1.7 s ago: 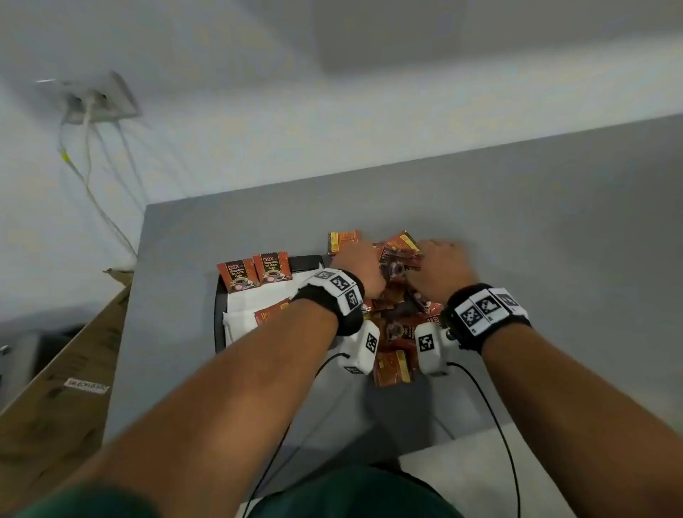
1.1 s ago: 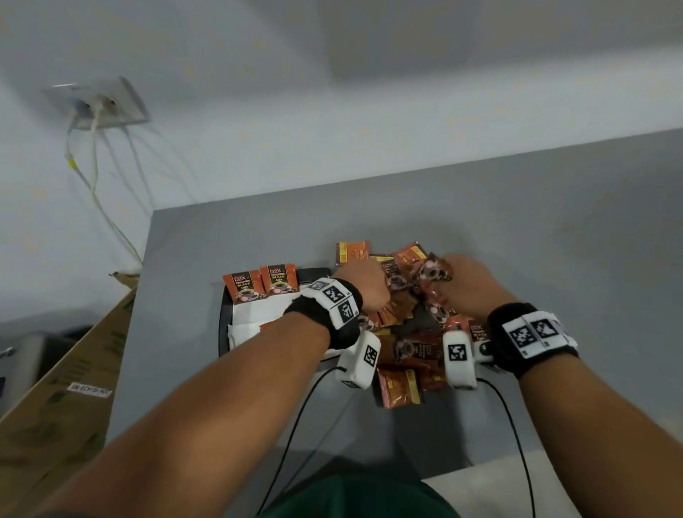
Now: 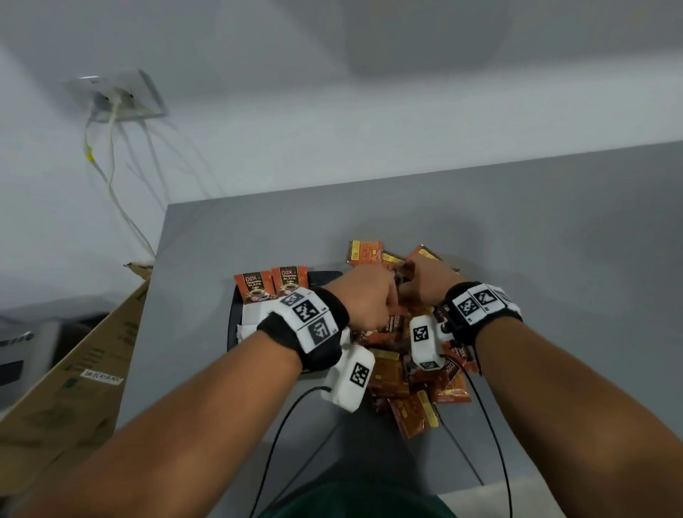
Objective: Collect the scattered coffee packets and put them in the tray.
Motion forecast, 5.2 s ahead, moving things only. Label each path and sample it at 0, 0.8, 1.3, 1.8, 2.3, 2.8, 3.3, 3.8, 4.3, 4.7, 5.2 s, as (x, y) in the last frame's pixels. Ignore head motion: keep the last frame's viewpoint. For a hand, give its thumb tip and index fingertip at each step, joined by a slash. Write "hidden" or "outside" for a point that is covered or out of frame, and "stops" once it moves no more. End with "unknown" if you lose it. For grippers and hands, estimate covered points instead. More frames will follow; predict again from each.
bunch of orange coffee packets: (401, 286) (437, 348) (429, 366) (459, 376) (448, 392) (481, 409) (483, 414) (474, 422) (237, 371) (233, 352) (218, 399)
left hand: (379, 309)/(395, 310) (386, 374)/(402, 351) (383, 350)/(396, 346) (391, 412)/(382, 392) (405, 391)/(415, 370) (421, 436)/(425, 407) (425, 433)/(440, 404) (426, 401)/(434, 385) (273, 323)/(284, 313) (271, 338)/(283, 314) (285, 387)/(282, 357)
right hand: (398, 290)/(404, 282) (432, 342)/(434, 338) (425, 359)/(423, 345) (457, 366)/(455, 349) (443, 372)/(442, 352) (481, 368)/(479, 348) (469, 381)/(466, 371) (473, 355)/(470, 342) (314, 310)/(317, 310) (315, 321)/(307, 312) (297, 380)/(312, 355)

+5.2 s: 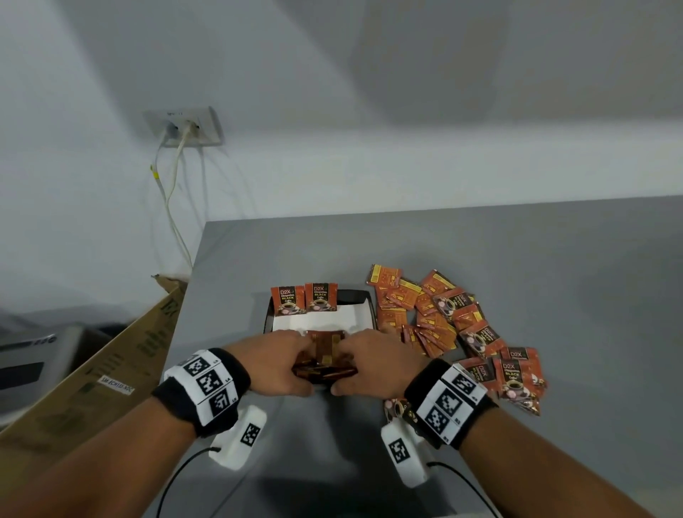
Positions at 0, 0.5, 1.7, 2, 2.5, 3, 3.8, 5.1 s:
bunch of orange coffee packets: (482, 340) (476, 328) (499, 329) (495, 355) (466, 381) (476, 382) (505, 382) (380, 301)
left hand: (319, 392)/(313, 366) (411, 330)/(409, 321) (436, 328)/(444, 311) (430, 334)/(456, 310) (431, 368)/(428, 357) (420, 362)/(430, 348) (476, 411)/(480, 390) (320, 307)/(312, 300)
right hand: (329, 387)/(341, 366) (477, 335)/(481, 325) (500, 336)/(500, 328) (512, 351)/(497, 330) (460, 394)/(462, 355) (480, 375)/(470, 365) (504, 383)/(508, 370) (383, 305)/(381, 291)

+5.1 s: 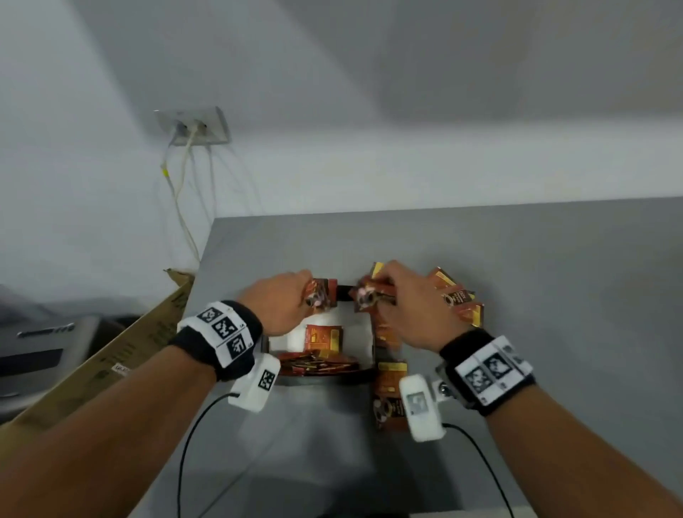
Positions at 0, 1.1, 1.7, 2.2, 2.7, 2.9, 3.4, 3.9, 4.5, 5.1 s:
bunch of orange coffee packets: (370, 295) (312, 338) (323, 335) (325, 341) stops
handful of orange coffee packets: (459, 299) (459, 299) (459, 299) (459, 299) (459, 299) (459, 299) (449, 303) (475, 311) (449, 315) (509, 371)
left hand: (317, 301)/(310, 295) (302, 321)/(311, 328) (308, 322)/(309, 331) (316, 325)/(316, 336) (326, 324)/(324, 332) (331, 312)/(332, 313) (423, 300)/(418, 293) (425, 308)/(417, 291) (420, 324)/(402, 298) (428, 323)/(414, 297)
right hand: (378, 301)/(376, 287) (325, 345)/(329, 340) (327, 359)/(339, 344) (325, 353)/(336, 340) (330, 338)/(338, 333) (380, 296)/(383, 294) (447, 318)/(448, 301) (476, 308)/(485, 312) (442, 336)/(461, 313) (500, 387)/(509, 373)

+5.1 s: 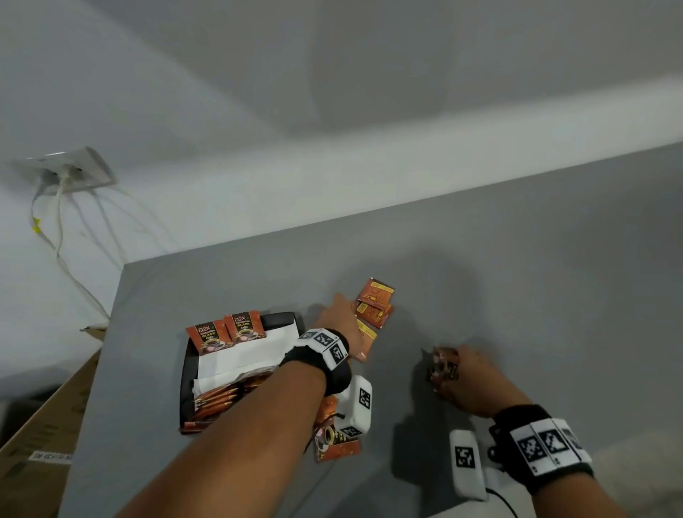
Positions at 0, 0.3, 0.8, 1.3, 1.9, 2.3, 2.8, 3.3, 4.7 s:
handful of orange coffee packets: (443, 366) (437, 369) (411, 312) (376, 311) (388, 306) (370, 332) (385, 349) (335, 313) (259, 359)
small stack of orange coffee packets: (364, 334) (364, 354) (373, 341) (355, 440) (349, 457) (350, 448) (346, 487) (344, 434) (246, 366)
left hand: (360, 335)/(344, 311) (353, 344)/(351, 352) (370, 357)/(364, 348) (349, 432)/(331, 432) (334, 434)/(341, 430) (337, 447)/(346, 424) (325, 476)/(344, 437) (318, 439)/(319, 426) (238, 376)/(250, 342)
right hand: (437, 384)/(444, 367) (437, 385)/(450, 366) (404, 334)/(409, 322) (379, 320)/(362, 295) (391, 316)/(385, 292) (366, 341)/(364, 317) (386, 356)/(379, 332) (333, 323)/(328, 307) (233, 381)/(251, 349)

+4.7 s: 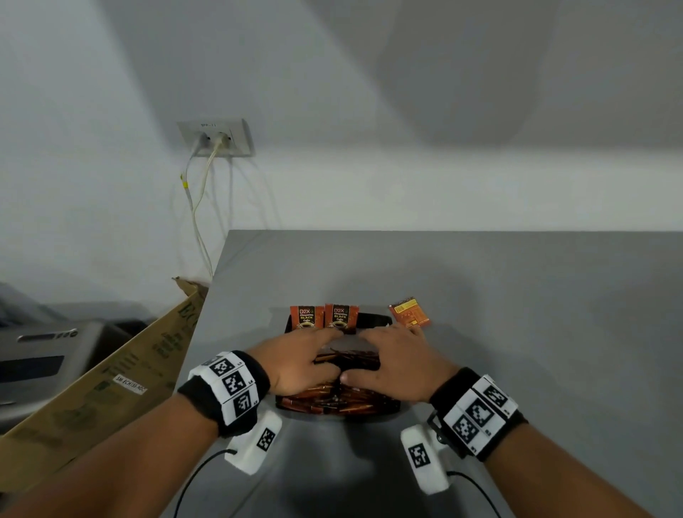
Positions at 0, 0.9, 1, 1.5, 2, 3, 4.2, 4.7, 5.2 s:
orange and black coffee packet: (307, 317) (318, 320) (315, 319) (314, 322) (308, 346) hidden hidden hidden hidden
orange and black coffee packet: (341, 316) (341, 311) (339, 301) (320, 322) hidden hidden hidden hidden hidden
orange coffee packet with yellow stripe: (410, 313) (429, 324) (439, 320) (410, 375) (411, 311) hidden hidden hidden hidden
orange coffee packet with yellow stripe: (414, 377) (414, 377) (414, 377) (408, 380) (405, 316) hidden hidden hidden hidden
small stack of orange coffee packets: (335, 358) (317, 366) (317, 366) (317, 366) (317, 366) hidden hidden hidden hidden
fanned bunch of coffee packets: hidden hidden hidden hidden hidden (332, 364) (342, 350) (341, 355) (342, 347)
left hand: (342, 368)/(351, 336) (331, 300)/(327, 305) (327, 298)/(322, 300) (304, 323)/(302, 321) (291, 351)/(303, 342) (328, 381)/(333, 353) (306, 359)/(318, 340) (309, 359)/(319, 339) (307, 369)/(320, 350)
right hand: (342, 373)/(350, 344) (429, 331)/(434, 316) (432, 335)/(436, 309) (411, 397)/(414, 363) (418, 319)/(416, 313) (336, 391)/(329, 358) (354, 357)/(348, 348) (343, 362)/(343, 350) (347, 354)/(346, 348)

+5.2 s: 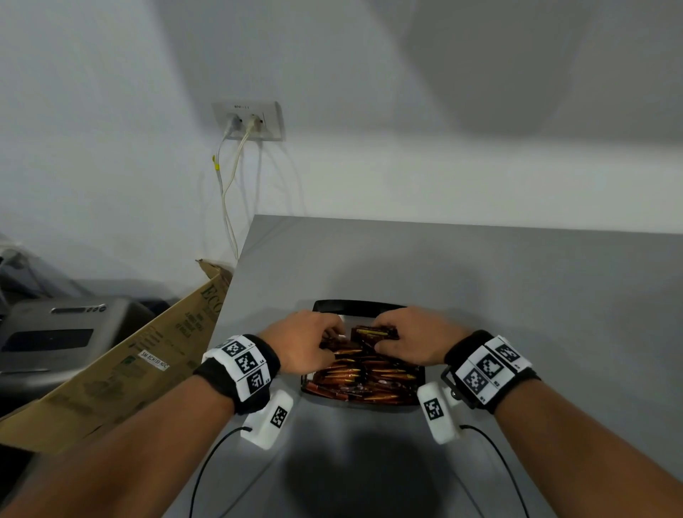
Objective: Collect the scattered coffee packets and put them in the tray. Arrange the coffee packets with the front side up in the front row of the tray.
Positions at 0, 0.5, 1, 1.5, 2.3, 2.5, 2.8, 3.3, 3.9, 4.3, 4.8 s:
fanned bunch of coffee packets: (368, 335) (366, 333) (391, 314) (385, 352) (340, 314) (336, 316) (332, 316) (332, 312) (334, 297) (341, 305) (342, 304)
orange and black coffee packet: hidden hidden hidden hidden (410, 315) (446, 307) (411, 310) (418, 315) (410, 307) (428, 283) (418, 289)
left hand: (333, 355)/(345, 337) (337, 352)/(347, 339) (364, 328)/(356, 293) (390, 349)/(422, 322) (353, 311)/(360, 281) (347, 310)/(353, 285) (342, 310)/(345, 285) (347, 314)/(343, 280) (368, 300)/(360, 268) (354, 307)/(361, 275) (352, 271)/(374, 287)
right hand: (373, 343)/(372, 337) (374, 345)/(364, 320) (399, 318)/(387, 305) (379, 340)/(367, 311) (411, 321)/(418, 293) (433, 312)/(427, 298) (408, 319)/(413, 312) (406, 338)/(408, 287) (400, 302)/(394, 290) (423, 282)/(419, 262) (402, 293)/(394, 289)

